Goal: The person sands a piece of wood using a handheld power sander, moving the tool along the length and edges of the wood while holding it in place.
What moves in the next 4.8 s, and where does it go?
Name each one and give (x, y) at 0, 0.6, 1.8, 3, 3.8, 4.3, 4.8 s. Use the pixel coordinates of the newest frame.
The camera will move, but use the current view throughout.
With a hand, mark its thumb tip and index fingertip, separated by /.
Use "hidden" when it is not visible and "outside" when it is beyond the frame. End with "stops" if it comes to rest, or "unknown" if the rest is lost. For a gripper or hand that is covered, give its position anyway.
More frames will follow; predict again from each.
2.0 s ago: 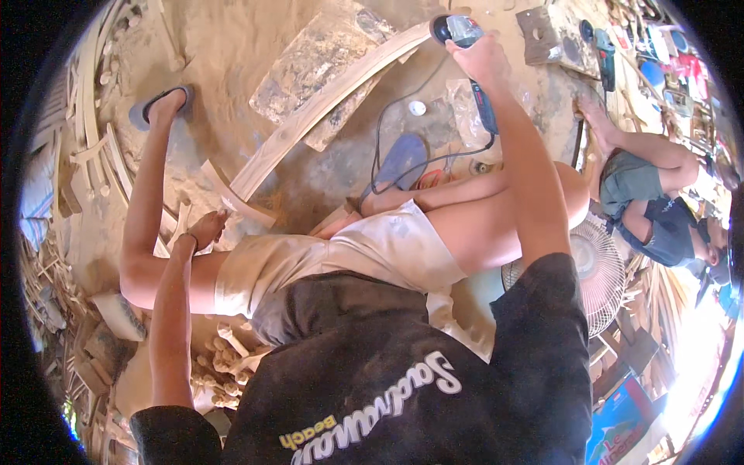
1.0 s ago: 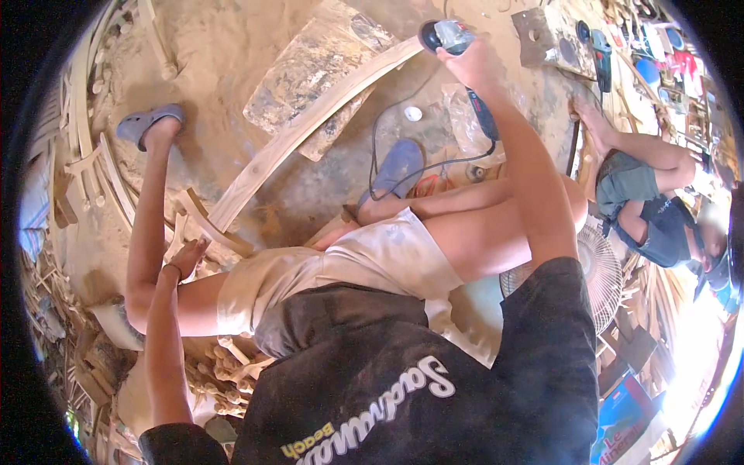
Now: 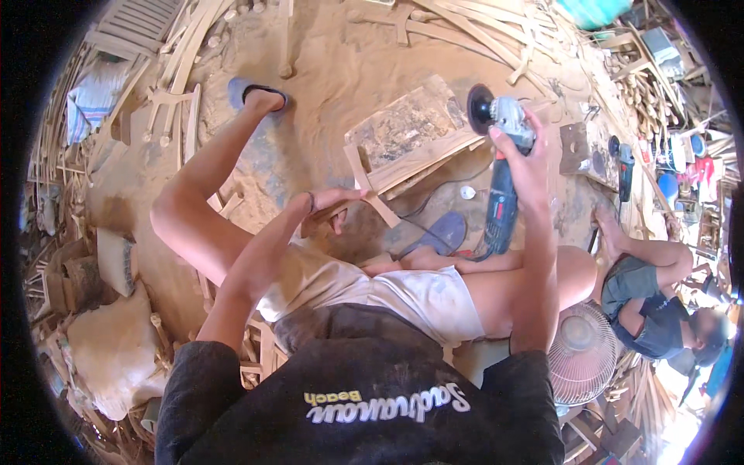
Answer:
blue angle grinder sander: (507, 169) (463, 193) (398, 197) (444, 185) (491, 160) (421, 179) (461, 156)
wooden sword: (407, 166) (397, 157) (391, 145) (379, 154) (382, 147) (360, 146) (362, 146)
left hand: (362, 197)/(355, 216) (334, 196)/(326, 187) (335, 184)/(324, 177) (339, 189)/(326, 181) (330, 188)/(320, 181) (299, 192)/(290, 185) (285, 200)/(278, 189)
right hand: (491, 131)/(518, 113) (433, 172)/(459, 133) (371, 192)/(371, 156) (422, 173)/(437, 138) (478, 137)/(496, 115) (401, 170)/(412, 136) (441, 142)/(456, 113)

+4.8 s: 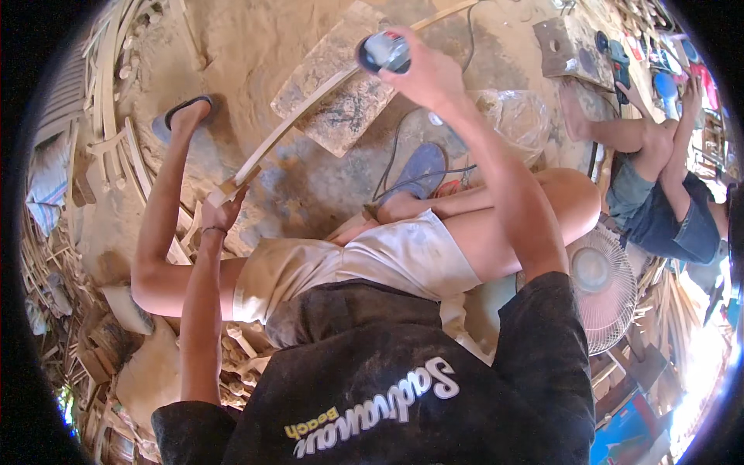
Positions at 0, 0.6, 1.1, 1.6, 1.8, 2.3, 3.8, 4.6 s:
blue angle grinder sander: (413, 84) (474, 70) (355, 120) (457, 68) (448, 74) (439, 81) (482, 75) (493, 76)
wooden sword: (308, 101) (301, 104) (273, 122) (279, 125) (278, 126) (292, 137) (290, 133) (287, 139)
left hand: (246, 188)/(236, 179) (241, 178)/(231, 172) (208, 216)/(199, 205) (213, 216)/(205, 203) (214, 218)/(206, 204) (212, 232)/(206, 213) (215, 231)/(209, 221) (209, 235)/(204, 226)
right hand: (382, 75)/(392, 37) (443, 38)/(465, 11) (328, 119)/(326, 74) (425, 45)/(445, 15) (415, 54)/(435, 23) (407, 70)/(419, 35) (459, 48)/(475, 26) (462, 41)/(475, 31)

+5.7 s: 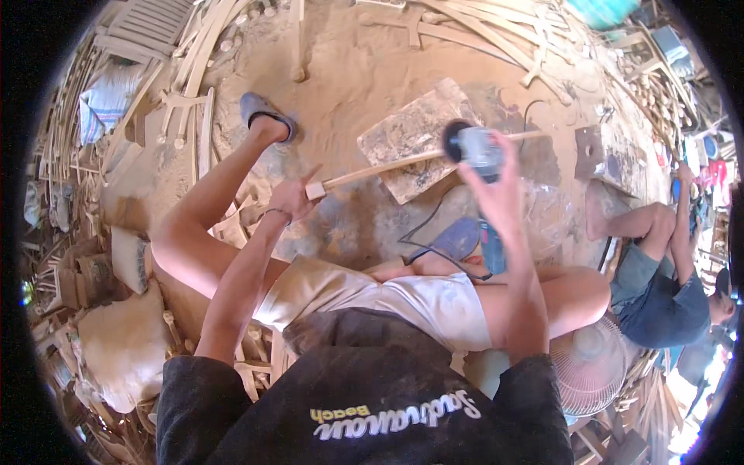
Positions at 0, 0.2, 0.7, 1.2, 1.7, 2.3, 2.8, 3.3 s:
blue angle grinder sander: (488, 192) (419, 207) (388, 200) (391, 203) (475, 179) (382, 209) (470, 184) (533, 170)
wooden sword: (389, 166) (420, 151) (402, 146) (402, 149) (389, 156) (390, 156) (375, 167) (386, 161)
left hand: (321, 198)/(317, 182) (323, 191)/(319, 179) (329, 187)/(322, 171) (328, 188)/(321, 174) (332, 190)/(325, 181) (316, 201)/(311, 193) stops
right hand: (467, 167)/(499, 133) (388, 199)/(398, 157) (355, 200)/(359, 159) (363, 199)/(369, 161) (450, 164)/(473, 132) (363, 205)/(366, 170) (446, 171)/(464, 137) (516, 145)/(535, 126)

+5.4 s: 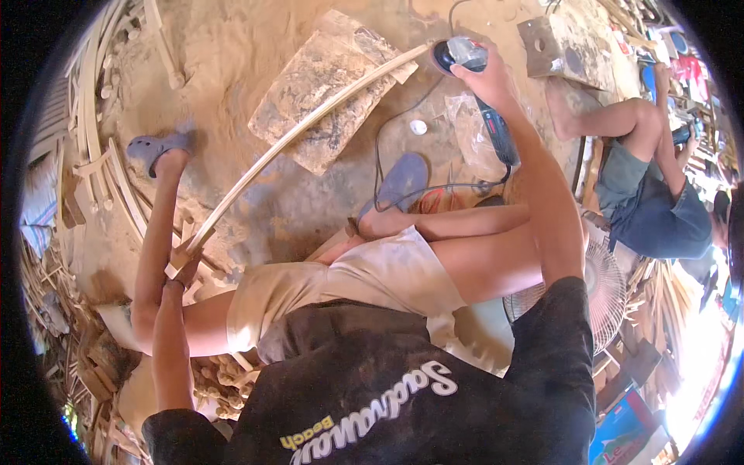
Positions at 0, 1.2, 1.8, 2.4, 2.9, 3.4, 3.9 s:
blue angle grinder sander: (482, 99) (482, 89) (462, 92) (483, 90) (475, 87) (492, 97) (464, 137)
wooden sword: (277, 148) (270, 155) (272, 156) (273, 153) (268, 156) (290, 152) (301, 142)
left hand: (201, 250)/(195, 236) (201, 246)/(195, 232) (203, 250)/(197, 237) (204, 245)/(199, 233) (204, 253)/(191, 231) (209, 266)/(193, 234) (266, 197)/(254, 179)
right hand: (449, 64)/(474, 40) (448, 56)/(472, 39) (424, 74)/(450, 48) (450, 56)/(465, 54) (445, 55)/(462, 65) (481, 47)/(481, 59) (495, 88)/(471, 103)

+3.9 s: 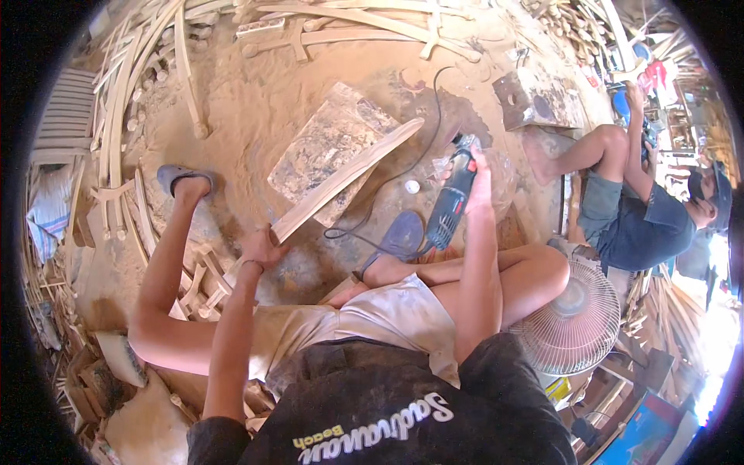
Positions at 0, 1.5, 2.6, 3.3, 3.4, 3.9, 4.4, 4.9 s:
blue angle grinder sander: (455, 189) (474, 177) (455, 182) (457, 185) (455, 186) (450, 190) (455, 191) (459, 190)
wooden sword: (314, 200) (300, 218) (299, 219) stops
right hand: (477, 144)/(458, 159) (449, 163)/(474, 126) (429, 172)/(443, 141) (429, 168)/(452, 138) (426, 171)/(448, 141) (425, 172)/(449, 143) (430, 167)/(454, 146) (435, 160)/(451, 151)

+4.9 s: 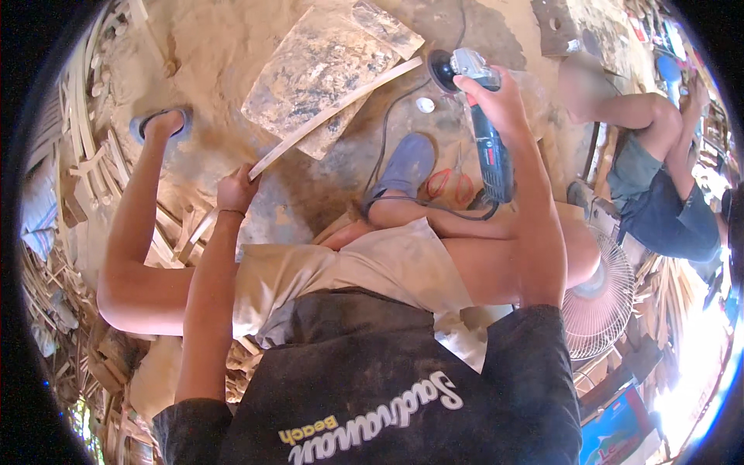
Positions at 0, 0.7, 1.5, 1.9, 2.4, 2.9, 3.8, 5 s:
blue angle grinder sander: (482, 121) (432, 138) (466, 127) (437, 141) (464, 127) (478, 121) (506, 122) (505, 146)
wooden sword: (280, 149) (277, 148) (273, 151) (271, 149) (272, 145) (277, 147) (293, 138) (302, 129)
left hand: (259, 170)/(253, 168) (257, 171)/(252, 167) (257, 171)/(251, 167) (254, 171)/(248, 168) (253, 171)/(246, 169) (253, 172)/(247, 170) (272, 173)/(253, 163) (276, 162)/(265, 142)
right hand: (454, 80)/(476, 71) (402, 128)/(432, 87) (437, 103)/(476, 74) (413, 122)/(446, 88) (439, 96)/(477, 72) (450, 84)/(474, 74) (511, 73)/(505, 82) (529, 91)/(509, 89)

